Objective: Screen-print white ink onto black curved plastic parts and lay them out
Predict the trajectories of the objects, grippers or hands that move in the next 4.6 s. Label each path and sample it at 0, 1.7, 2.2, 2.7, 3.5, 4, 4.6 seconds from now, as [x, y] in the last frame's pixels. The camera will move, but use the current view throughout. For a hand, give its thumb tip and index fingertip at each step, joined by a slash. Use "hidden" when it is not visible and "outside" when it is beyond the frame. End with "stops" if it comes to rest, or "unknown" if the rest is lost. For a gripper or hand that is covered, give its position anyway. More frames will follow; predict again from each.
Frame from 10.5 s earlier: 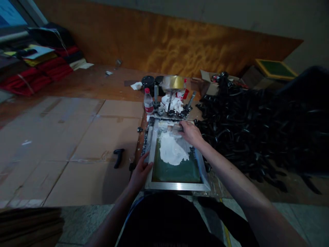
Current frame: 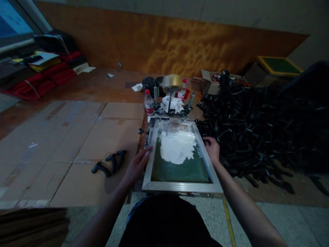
aluminium screen-printing frame with green mesh: [179, 155] [188, 124] [188, 124] [188, 124] [174, 156] [175, 156] [182, 150]
small ink squeegee: [174, 126] [174, 126] [174, 126] [174, 126] [172, 133] [168, 150] [176, 108]
black curved plastic handle: hidden [173, 152] hidden hidden [100, 167] stops
black curved plastic handle: hidden hidden [196, 159] [175, 153] hidden hidden hidden
left hand: [149, 152]/[151, 148] [155, 138]/[161, 140] unknown
right hand: [203, 140]/[197, 138] [175, 154]/[176, 153] [201, 160]/[196, 158] [183, 154]/[175, 148] [175, 137]/[175, 128] [174, 156]/[171, 156] [202, 114]/[200, 113]

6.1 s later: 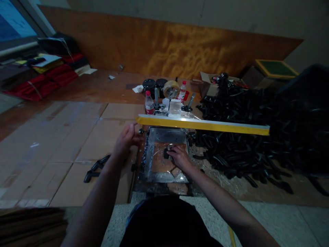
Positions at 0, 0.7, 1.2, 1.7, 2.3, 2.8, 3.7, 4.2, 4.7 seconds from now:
aluminium screen-printing frame with green mesh: [190, 122] [175, 156] [175, 155] [177, 156] [190, 124] [190, 124] [185, 147] [175, 156] [177, 156]
small ink squeegee: [176, 108] [171, 135] [168, 150] [172, 129] [170, 111] [170, 111] [170, 111] [168, 140] [168, 156]
black curved plastic handle: [170, 153] hidden hidden hidden [169, 151] [89, 186] [91, 181] stops
left hand: [134, 126]/[139, 127] [154, 159]/[151, 151] [153, 159]/[152, 153] [151, 152]/[150, 147] [163, 148]/[167, 153] [96, 175]/[105, 181] [142, 135]/[152, 137] [155, 158]/[150, 152] [155, 158]/[151, 153]
right hand: [171, 156]/[166, 154] [173, 138]/[173, 132] [174, 156]/[171, 156] [174, 132]/[172, 123] [171, 155]/[173, 155] [199, 152]/[201, 157] unknown

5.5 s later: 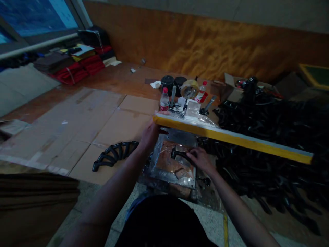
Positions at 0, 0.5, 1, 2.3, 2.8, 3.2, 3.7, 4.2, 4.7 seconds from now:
aluminium screen-printing frame with green mesh: [211, 130] [201, 131] stops
black curved plastic handle: [119, 149] [119, 149] [119, 149] [119, 149] [124, 117] [131, 98] stops
black curved plastic handle: [113, 152] [113, 152] [113, 152] [113, 146] [118, 116] [127, 97] stops
black curved plastic handle: [107, 158] [107, 158] [107, 158] [107, 147] [114, 115] [123, 96] stops
black curved plastic handle: [102, 163] [102, 163] [102, 163] [100, 149] [108, 115] [118, 96] stops
black curved plastic handle: [181, 154] [132, 161] [97, 174] [92, 154] [102, 116] [113, 97] stops
left hand: [160, 115]/[166, 115] [137, 161]/[141, 168] [103, 169]/[108, 175] [115, 156]/[111, 150] [120, 124]/[117, 119] [128, 103]/[126, 100] unknown
right hand: [191, 153]/[192, 154] [141, 167]/[141, 169] [116, 152]/[118, 153] [117, 153]/[116, 150] [136, 127]/[134, 126] [138, 129]/[135, 127] [134, 131]/[132, 130] [224, 170]/[218, 164] [233, 171]/[230, 167]

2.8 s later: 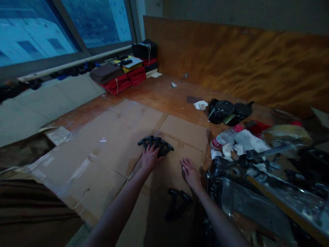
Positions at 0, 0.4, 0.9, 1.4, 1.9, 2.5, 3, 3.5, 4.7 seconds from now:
aluminium screen-printing frame with green mesh: [293, 202] [293, 202] [293, 202] [293, 202] [293, 202] [293, 202] [293, 202] outside [250, 241]
black curved plastic handle: [167, 148] [173, 120] stops
black curved plastic handle: [161, 145] [169, 119] stops
black curved plastic handle: [156, 143] [165, 117] stops
black curved plastic handle: [150, 141] [160, 116] [160, 119] stops
black curved plastic handle: [143, 143] [155, 117] [157, 120] stops
left hand: [162, 157]/[159, 149] [170, 126]/[168, 121] unknown
right hand: [183, 167]/[179, 163] [183, 169]/[178, 163] [179, 172]/[176, 168] outside outside outside outside unknown

